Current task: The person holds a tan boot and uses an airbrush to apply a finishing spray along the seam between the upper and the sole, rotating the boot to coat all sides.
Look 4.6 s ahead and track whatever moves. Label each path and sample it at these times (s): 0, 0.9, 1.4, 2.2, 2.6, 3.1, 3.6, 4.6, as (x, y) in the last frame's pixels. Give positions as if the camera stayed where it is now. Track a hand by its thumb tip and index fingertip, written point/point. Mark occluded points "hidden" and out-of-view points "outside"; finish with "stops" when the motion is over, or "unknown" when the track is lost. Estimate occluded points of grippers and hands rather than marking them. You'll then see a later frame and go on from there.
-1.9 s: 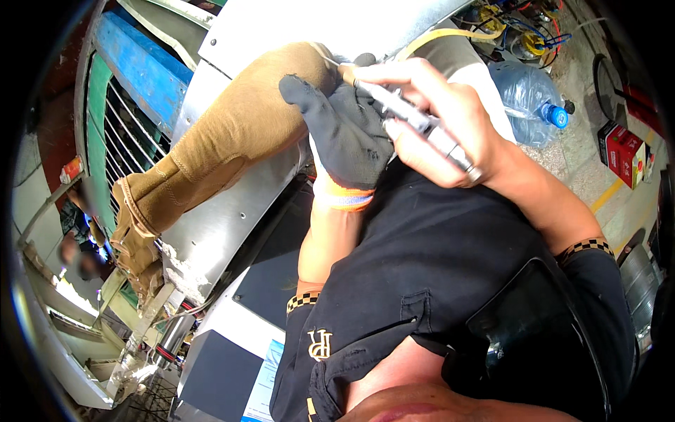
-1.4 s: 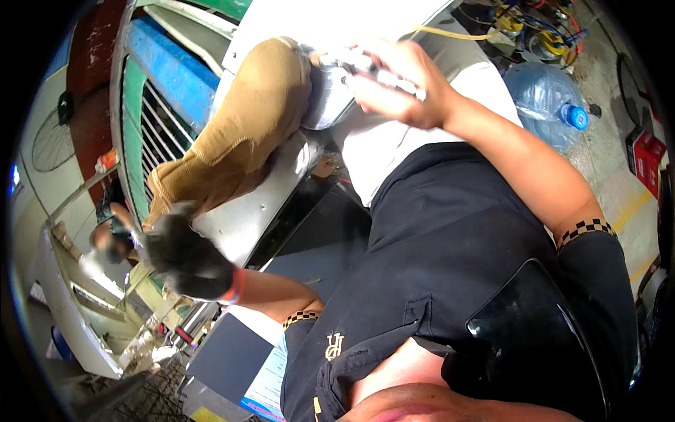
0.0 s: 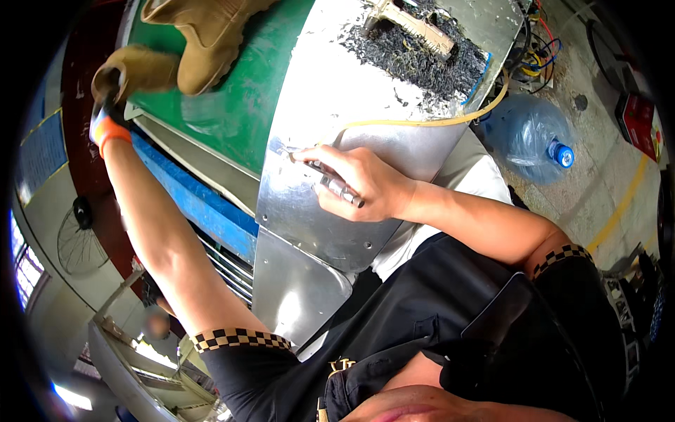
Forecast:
silver airbrush with yellow hose: (329, 181) (338, 120) (345, 113) (336, 146) (477, 130) (345, 376) (286, 329) (368, 277)
tan suede boot: hidden (224, 289) (215, 286) (300, 313) (297, 348) (298, 317) (287, 307) (278, 295)
left hand: (109, 85)/(112, 81) (202, 294)/(202, 304) (220, 298)/(223, 308) (280, 271)/(242, 261) (256, 397)/(220, 393) (229, 356)/(180, 335) (204, 340)/(162, 301) (193, 313)/(195, 283)
right hand: (325, 190)/(302, 158) (316, 127)/(319, 135) (310, 122)/(311, 127) (328, 167)/(310, 150) (458, 138)/(451, 103) (351, 378)/(296, 384) (284, 343)/(245, 338) (373, 289)/(340, 273)

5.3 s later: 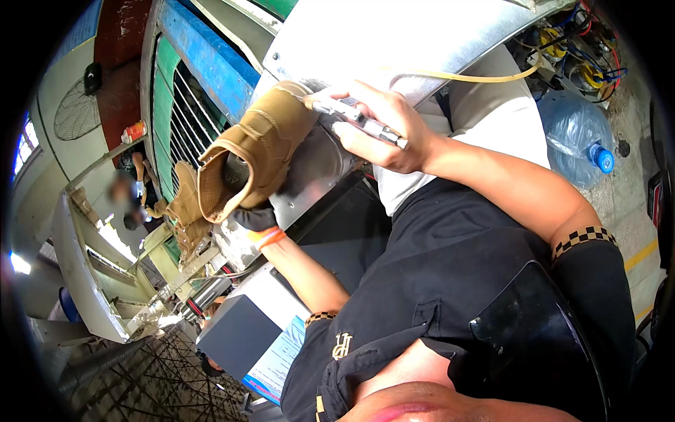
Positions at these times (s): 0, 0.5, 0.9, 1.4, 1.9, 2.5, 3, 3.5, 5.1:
silver airbrush with yellow hose: (353, 116) (353, 130) (364, 137) (408, 144) (452, 148) (481, 136) (448, 200) outside outside
tan suede boot: (258, 148) (277, 169) (282, 145) (290, 142) (300, 143) (309, 145) (305, 154) (299, 157) outside
left hand: (226, 182)/(225, 166) (283, 239)/(299, 220) (315, 220)/(350, 196) (318, 206)/(368, 178) (329, 185)/(405, 160) (340, 142)/(441, 124) (369, 137)/(440, 124) (233, 218)/(199, 191) (446, 330)/(527, 306)
right hand: (343, 136)/(320, 108) (342, 143)/(321, 110) (360, 151)/(333, 117) (397, 163)/(371, 129) (437, 171)/(426, 148) (456, 151)/(428, 111) (444, 205)/(430, 157) outside outside

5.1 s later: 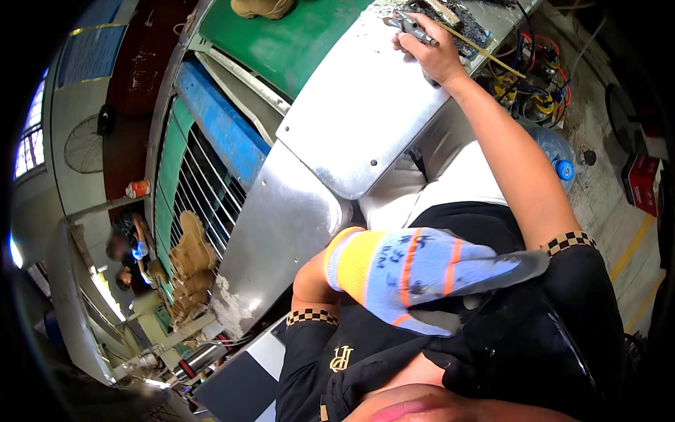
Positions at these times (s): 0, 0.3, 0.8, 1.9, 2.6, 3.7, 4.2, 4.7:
silver airbrush with yellow hose: (412, 30) (390, 38) (277, 111) (282, 98) (454, 66) (290, 137) (332, 171) (348, 179)
tan suede boot: (192, 248) (192, 248) (192, 248) (247, 231) (272, 255) (256, 187) (254, 185) (253, 203)
left hand: (442, 301)/(495, 254) (439, 361)/(486, 346) (233, 208)/(211, 184) (261, 284)/(253, 281) (256, 222)/(219, 211) (171, 178)/(167, 141) (174, 189)/(193, 132) (174, 207)/(183, 166)
right hand: (402, 35)/(395, 21) (375, 48)/(373, 31) (275, 120)/(275, 98) (275, 110)/(274, 93) (439, 69)/(436, 44) (285, 151)/(244, 136) (328, 183)/(298, 161) (344, 192)/(317, 173)

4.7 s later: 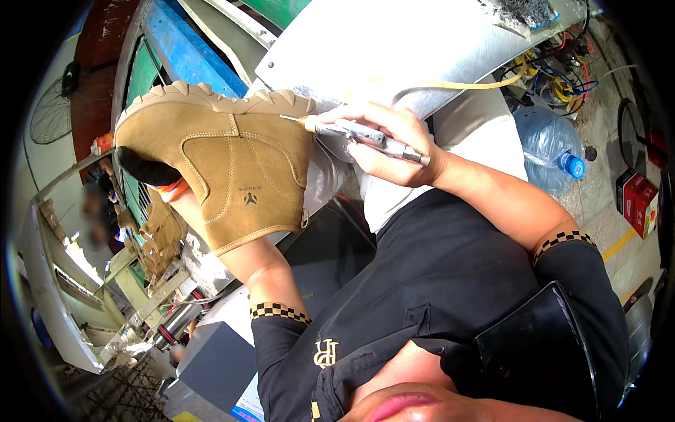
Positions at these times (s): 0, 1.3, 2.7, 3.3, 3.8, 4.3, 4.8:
silver airbrush with yellow hose: (364, 136) (327, 131) (453, 137) (444, 136) (476, 97) (496, 1) outside
tan suede boot: (227, 158) (245, 177) (287, 155) (288, 155) (298, 154) (294, 165) outside
left hand: (121, 178)/(133, 116) (256, 250)/(267, 229) (332, 175)/(401, 155) (366, 108)/(434, 99) (339, 232)/(307, 162) (224, 214)/(218, 194) outside
right hand: (357, 154)/(321, 123) (317, 147)/(299, 120) (440, 163)/(413, 141) (429, 148)/(419, 106) (459, 111)/(440, 78) outside outside

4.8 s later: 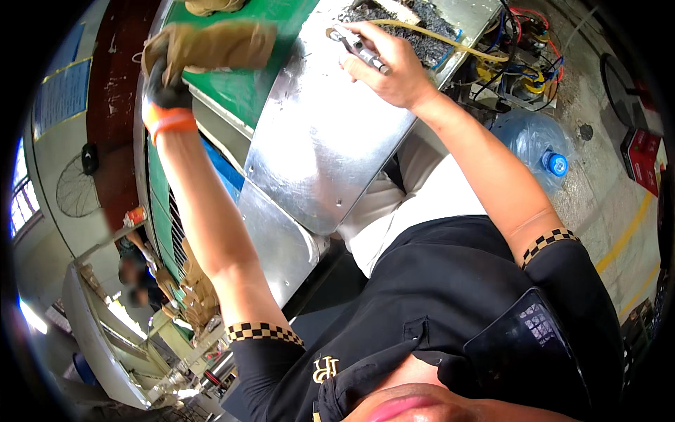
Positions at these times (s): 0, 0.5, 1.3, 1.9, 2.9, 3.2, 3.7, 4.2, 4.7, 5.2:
silver airbrush with yellow hose: (358, 47) (370, 45) (394, 39) (394, 54) (365, 157) (284, 249) (246, 197) (311, 209) (336, 205) (334, 201)
tan suede boot: (211, 47) (203, 63) hidden hidden hidden hidden hidden hidden hidden hidden
tan suede boot: (196, 276) (196, 276) (204, 263) (237, 248) (251, 267) (244, 260) (240, 236) (238, 234) (243, 233) (247, 231)
left hand: (185, 68)/(179, 52) (244, 171)/(229, 158) (186, 267)/(177, 277) (254, 296)/(242, 295) (184, 310)/(150, 282) (181, 256)/(133, 233) (157, 229)/(137, 189) (165, 225)/(151, 190) (186, 224)/(180, 199) (182, 253)/(191, 210)
right hand: (342, 58)/(337, 28) (353, 54)/(342, 30) (373, 36)/(367, 32) (353, 42)/(348, 20) (352, 175)/(322, 143) (277, 262)/(220, 243) (238, 226)/(203, 200) (308, 230)/(276, 202) (336, 224)/(308, 201) (334, 220)/(312, 198)

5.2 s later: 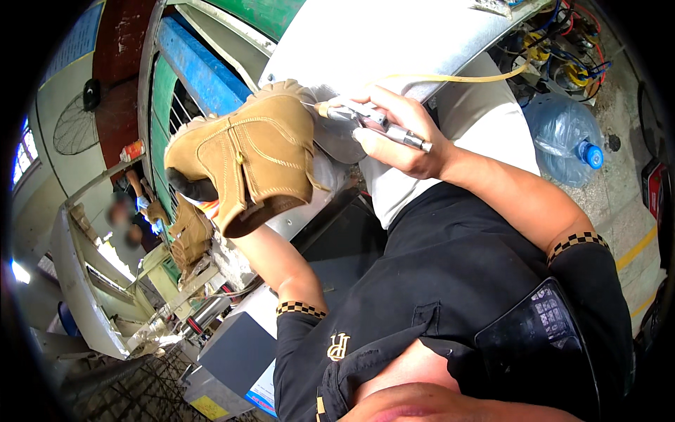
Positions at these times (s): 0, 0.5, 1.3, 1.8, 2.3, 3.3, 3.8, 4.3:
silver airbrush with yellow hose: (371, 119) (330, 124) (348, 160) (381, 166) (423, 177) (422, 161) (466, 94) outside
tan suede boot: (248, 156) (242, 163) (267, 162) (275, 154) (281, 153) (281, 155) (287, 155) (298, 198)
left hand: (166, 179)/(184, 129) (222, 204)/(233, 181) (294, 233)/(322, 213) (306, 215)/(342, 188) (311, 202)/(373, 173) (320, 120)/(403, 101) (265, 245)/(278, 194) (242, 248)/(229, 207)
right hand: (369, 141)/(341, 113) (318, 141)/(304, 114) (341, 176)/(322, 140) (376, 175)/(349, 148) (419, 195)/(387, 164) (413, 175)/(393, 125) (455, 107)/(432, 74) outside

